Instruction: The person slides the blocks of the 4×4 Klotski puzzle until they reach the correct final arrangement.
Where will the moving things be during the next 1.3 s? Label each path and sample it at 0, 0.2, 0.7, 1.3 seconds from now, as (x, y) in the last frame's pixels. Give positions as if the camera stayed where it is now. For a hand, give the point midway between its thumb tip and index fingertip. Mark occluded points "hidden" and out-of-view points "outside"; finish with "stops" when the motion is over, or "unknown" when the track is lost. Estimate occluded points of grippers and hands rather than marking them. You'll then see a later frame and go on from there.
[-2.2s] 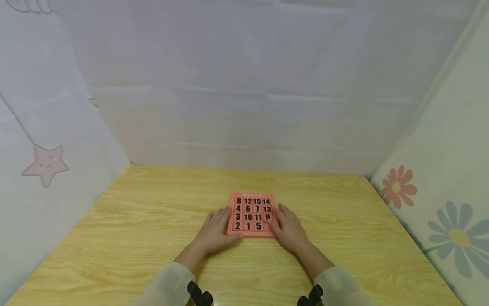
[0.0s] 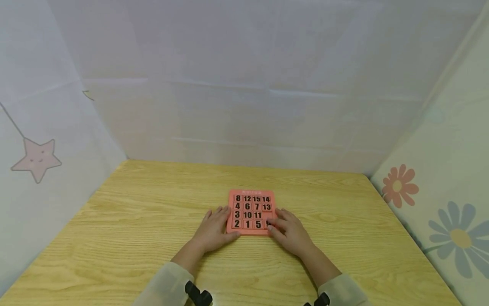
right hand: (261, 225) (261, 226) (265, 216) (262, 209)

